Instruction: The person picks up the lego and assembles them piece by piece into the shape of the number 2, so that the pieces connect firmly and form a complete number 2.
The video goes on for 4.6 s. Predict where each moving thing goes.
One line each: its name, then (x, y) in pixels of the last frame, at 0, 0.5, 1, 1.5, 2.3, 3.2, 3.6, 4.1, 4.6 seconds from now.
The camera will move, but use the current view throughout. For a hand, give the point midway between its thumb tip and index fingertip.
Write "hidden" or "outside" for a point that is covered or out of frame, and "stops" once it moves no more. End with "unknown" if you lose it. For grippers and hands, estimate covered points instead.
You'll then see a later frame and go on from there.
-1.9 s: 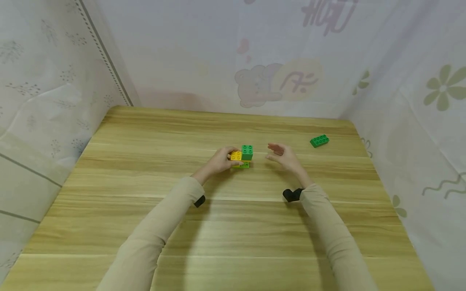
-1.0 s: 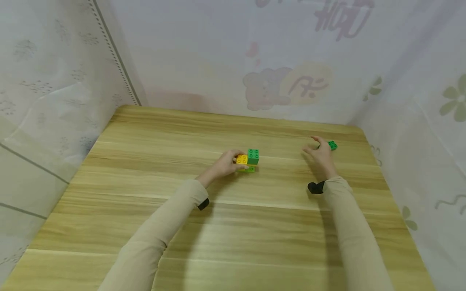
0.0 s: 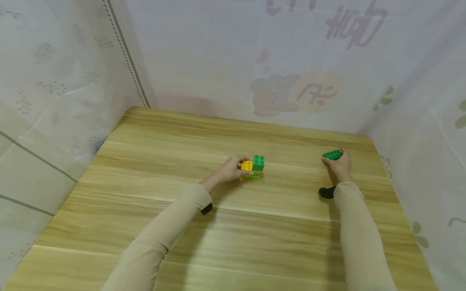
long green lego brick: (333, 155) (317, 157) (315, 158) (311, 152) (306, 145) (293, 140) (284, 140) (270, 144) (260, 152)
right hand: (328, 152) (311, 154) (311, 160) (306, 152) (301, 146) (287, 140) (278, 140) (263, 145) (254, 152)

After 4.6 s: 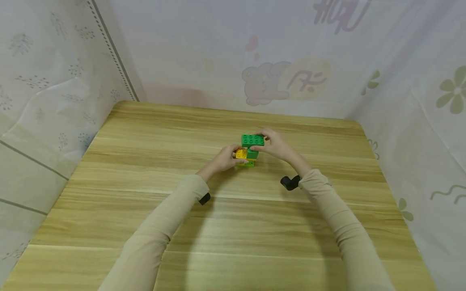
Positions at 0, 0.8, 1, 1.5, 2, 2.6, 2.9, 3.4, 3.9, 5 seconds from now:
right hand: (247, 142) (242, 146) (242, 146) (241, 147) (242, 148) (243, 145) (247, 151) (252, 148) (251, 149) (253, 143)

